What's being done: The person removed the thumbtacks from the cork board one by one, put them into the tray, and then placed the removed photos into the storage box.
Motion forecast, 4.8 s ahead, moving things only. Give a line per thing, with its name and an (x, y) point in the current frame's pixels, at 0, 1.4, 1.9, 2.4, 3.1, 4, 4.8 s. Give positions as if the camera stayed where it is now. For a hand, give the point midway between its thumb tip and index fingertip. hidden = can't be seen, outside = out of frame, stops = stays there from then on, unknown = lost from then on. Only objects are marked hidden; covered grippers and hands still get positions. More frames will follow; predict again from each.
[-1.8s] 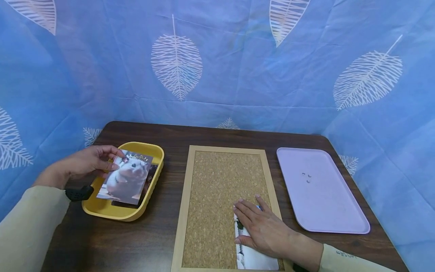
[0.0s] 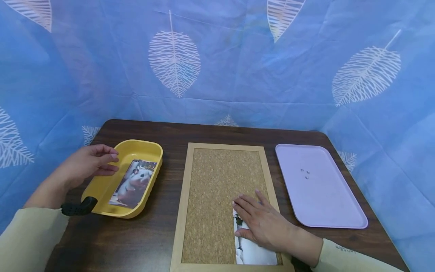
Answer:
left hand: (123, 156) (247, 232) (246, 235) (245, 236) unknown
right hand: (239, 217) (262, 199) (262, 200) (260, 196) (251, 205) stops

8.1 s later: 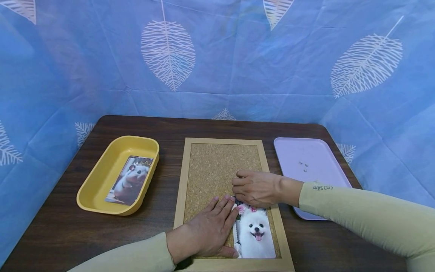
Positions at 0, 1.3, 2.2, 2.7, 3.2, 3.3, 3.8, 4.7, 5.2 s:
right hand: (246, 198) (246, 198) (247, 194) (275, 162) (300, 160) (303, 162) (307, 166) (301, 165) (287, 173)

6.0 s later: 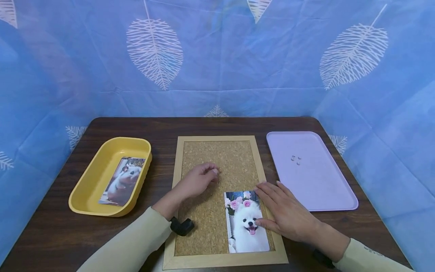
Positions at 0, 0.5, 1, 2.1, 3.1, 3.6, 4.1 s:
white puppy photo: (246, 221) (246, 221) (246, 221) (246, 221) (245, 219) (238, 214) (227, 198)
left hand: (223, 170) (222, 165) (222, 167) (233, 182) (238, 201) (233, 196) (220, 180)

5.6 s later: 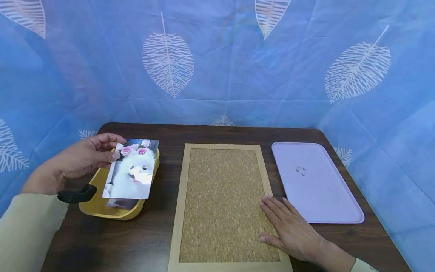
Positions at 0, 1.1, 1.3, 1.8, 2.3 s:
white puppy photo: (132, 168) (129, 181) (129, 182) stops
left hand: (129, 150) (132, 164) stops

